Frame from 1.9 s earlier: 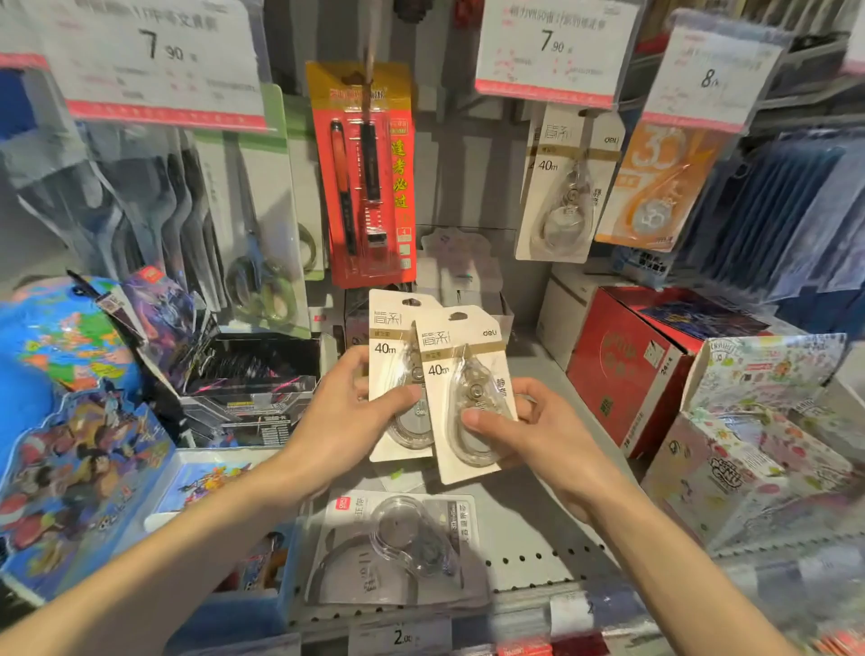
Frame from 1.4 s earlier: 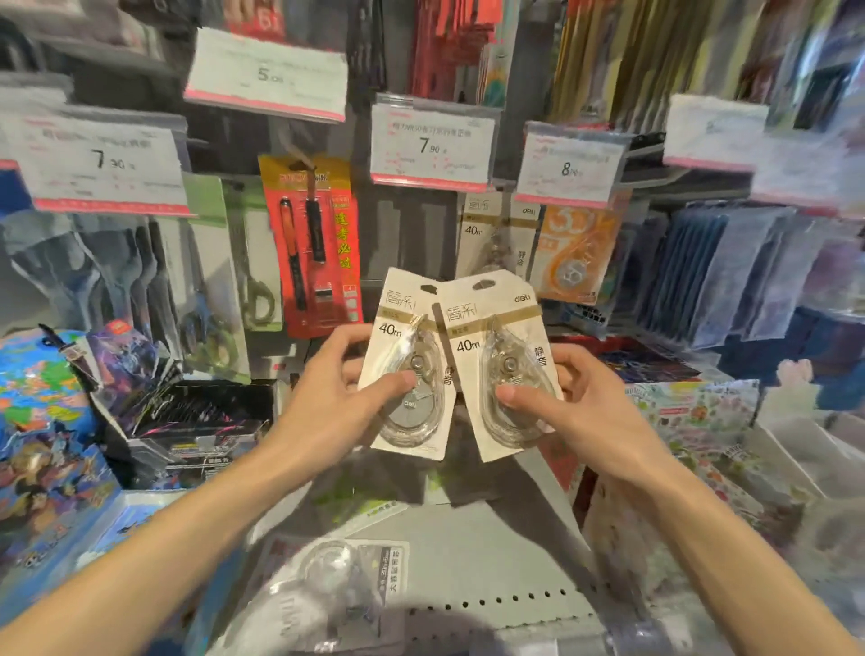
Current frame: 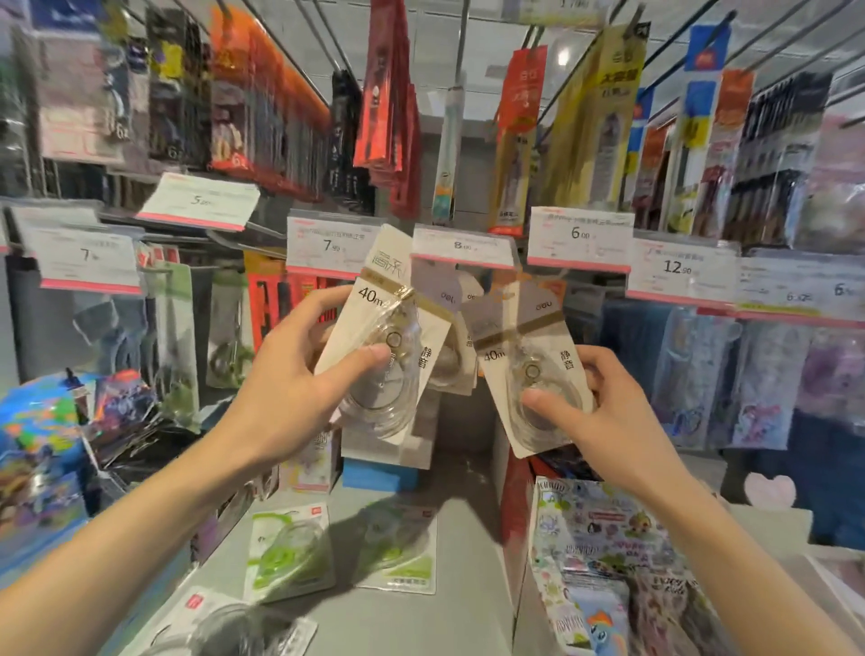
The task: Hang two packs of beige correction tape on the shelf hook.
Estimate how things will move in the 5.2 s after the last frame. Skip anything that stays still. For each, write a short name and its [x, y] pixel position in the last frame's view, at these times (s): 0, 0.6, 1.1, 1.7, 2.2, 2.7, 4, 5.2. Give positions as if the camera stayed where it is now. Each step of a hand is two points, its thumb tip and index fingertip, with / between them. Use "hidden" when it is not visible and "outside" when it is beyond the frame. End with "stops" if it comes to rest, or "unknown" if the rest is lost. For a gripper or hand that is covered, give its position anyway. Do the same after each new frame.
beige correction tape pack: [530, 372] [485, 345] [460, 353] [443, 348] [426, 341] [426, 341] hidden hidden
beige correction tape pack: [387, 338] [374, 327] [374, 340] [428, 390] [503, 387] [489, 349] [448, 340] [441, 342]
8.00 price tag: [465, 248] [467, 249] [460, 265] [460, 265] [460, 265] [465, 238] [459, 264] [459, 264]
left hand: [386, 351]/[372, 290] [372, 340]/[361, 284] [372, 357]/[354, 307] [417, 392]/[411, 351] [431, 328]/[429, 316] [424, 228]/[420, 264] [433, 329]/[413, 285] [414, 324]/[398, 297]
right hand: [526, 393]/[555, 356] [482, 349]/[502, 330] [466, 349]/[489, 338] [470, 377]/[453, 394] [510, 396]/[521, 358] [495, 356]/[500, 327] [456, 357]/[488, 304] [488, 352]/[491, 333]

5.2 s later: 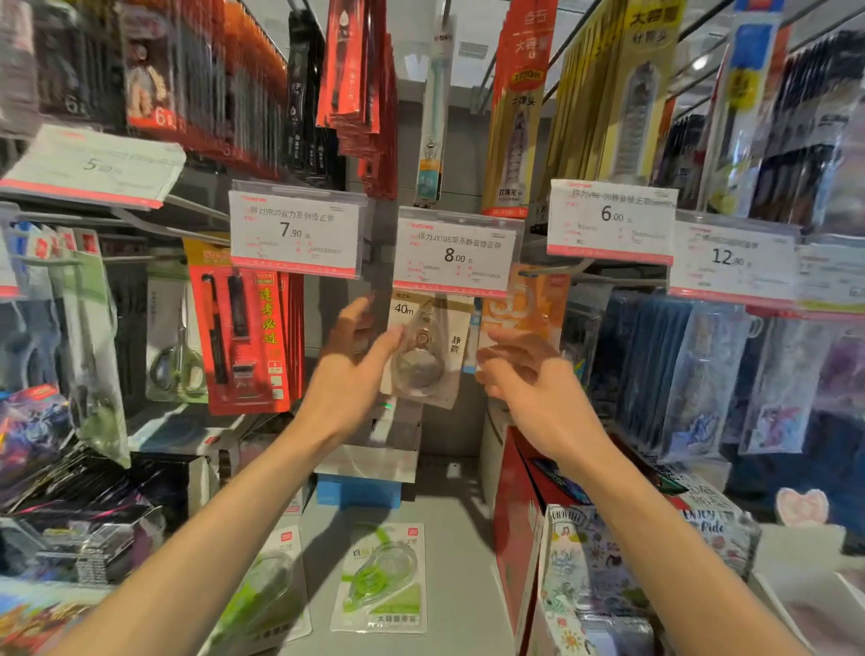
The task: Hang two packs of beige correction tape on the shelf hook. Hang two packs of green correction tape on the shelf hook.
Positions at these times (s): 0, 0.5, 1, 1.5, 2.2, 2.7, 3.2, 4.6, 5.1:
green correction tape pack: [380, 576] [380, 576] [380, 576] [380, 576] [373, 577] [369, 582] [386, 577] [370, 569] [303, 545]
green correction tape pack: [264, 592] [264, 592] [264, 592] [264, 592] [266, 594] [271, 593] [274, 575] [261, 537] [266, 530]
left hand: [397, 325]/[377, 292] [385, 430]/[391, 422] [239, 469]/[248, 459] [153, 492]/[160, 487] [266, 613]/[277, 543] [285, 603]/[278, 566] [276, 581]/[280, 535] [272, 541]/[263, 508] [287, 537]/[279, 504]
right hand: [485, 357]/[487, 334] [595, 449]/[580, 447] [472, 487]/[464, 481] [313, 501]/[312, 497] [358, 586]/[370, 576] [349, 584]/[358, 562] [308, 550]/[327, 534] [359, 572]/[393, 543] [292, 558]/[328, 511]

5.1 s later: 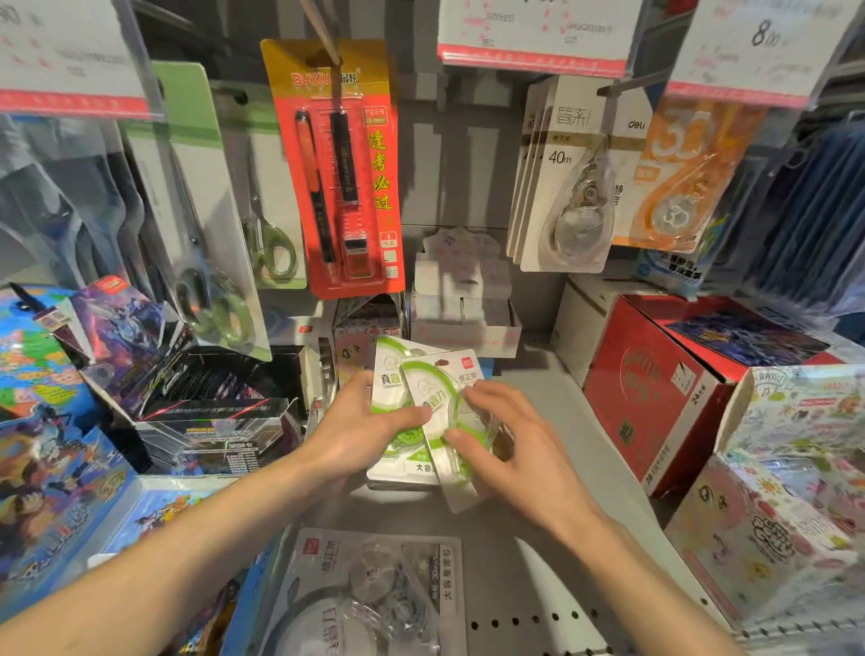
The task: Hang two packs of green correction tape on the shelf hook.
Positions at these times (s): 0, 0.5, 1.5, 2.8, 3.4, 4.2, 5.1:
green correction tape pack: [457, 423] [486, 420] [663, 335] [607, 195] [562, 171] [508, 132] hidden
green correction tape pack: [400, 413] [418, 383] [461, 305] [482, 106] [449, 148] [454, 251] [551, 205]
7.90 price tag: [538, 30] [538, 30] [538, 30] outside outside outside outside
left hand: [428, 417]/[407, 387] [433, 407]/[412, 362] [467, 328]/[412, 246] [472, 143]/outside [447, 186]/[361, 11] [437, 254]/[399, 171] outside
right hand: [448, 435]/[461, 390] [495, 437]/[512, 395] [657, 349]/[665, 267] [587, 201]/[624, 143] [553, 157]/[585, 144] [526, 245]/[517, 251] [579, 238]/[594, 182]

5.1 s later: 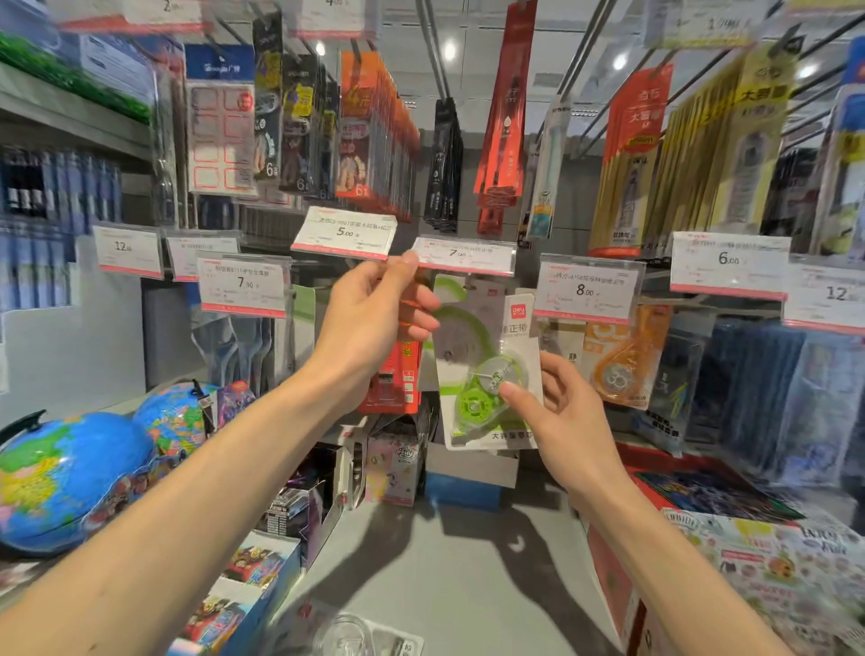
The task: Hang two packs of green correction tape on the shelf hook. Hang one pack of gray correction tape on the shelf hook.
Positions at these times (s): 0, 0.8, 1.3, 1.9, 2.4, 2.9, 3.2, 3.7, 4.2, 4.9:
green correction tape pack: [487, 365] [470, 350] [460, 343] [460, 343] [460, 334] stops
gray correction tape pack: [351, 638] [351, 638] [351, 638] [351, 638] [351, 638] [351, 638] [351, 638] outside [352, 568] [350, 526]
7.90 price tag: [464, 254] [463, 273] stops
left hand: [409, 253]/[416, 277] [400, 287]/[412, 292] [439, 342]/[419, 296] [459, 326]/[433, 297] [408, 375]/[409, 369] [328, 489]/[333, 480] [299, 511]/[303, 502] [267, 533]/[275, 528] [319, 547]/[318, 544] [312, 480]/[316, 489]
right hand: [501, 387]/[517, 354] [488, 344]/[508, 337] [478, 353]/[514, 319] [478, 344]/[503, 323] [535, 409]/[526, 407] [547, 547]/[533, 548] [450, 569]/[442, 568] outside/[336, 618] [347, 565]/[384, 522] [373, 539]/[392, 508]

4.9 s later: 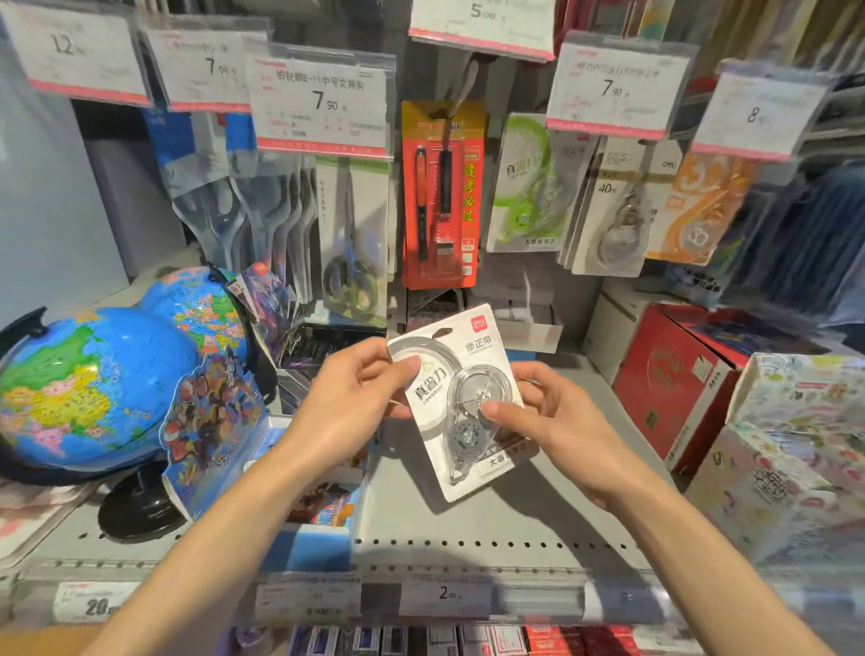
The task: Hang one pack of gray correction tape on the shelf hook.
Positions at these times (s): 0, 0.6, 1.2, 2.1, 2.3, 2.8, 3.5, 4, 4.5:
gray correction tape pack: [462, 402] [633, 295] [625, 272] [574, 192] [577, 198] [561, 209] [541, 199] [535, 208] [539, 206]
7.90 price tag: [618, 89] [618, 89] [618, 89] [620, 61] [618, 66] [580, 98] stops
left hand: [413, 362]/[419, 371] [553, 231]/[556, 230] [552, 118]/[554, 132] [580, 62]/[581, 107] [578, 73]/[577, 113] [558, 200]/[517, 157] [547, 182]/[494, 129] [563, 182]/[502, 141] [579, 187]/[506, 125]
right hand: [486, 411]/[490, 381] [683, 304]/[685, 275] [688, 282]/[668, 252] [605, 198]/[632, 191] [603, 195]/[637, 181] [591, 201]/[616, 180] [578, 187]/[611, 147] [584, 182]/[590, 158] [616, 235]/[654, 182]

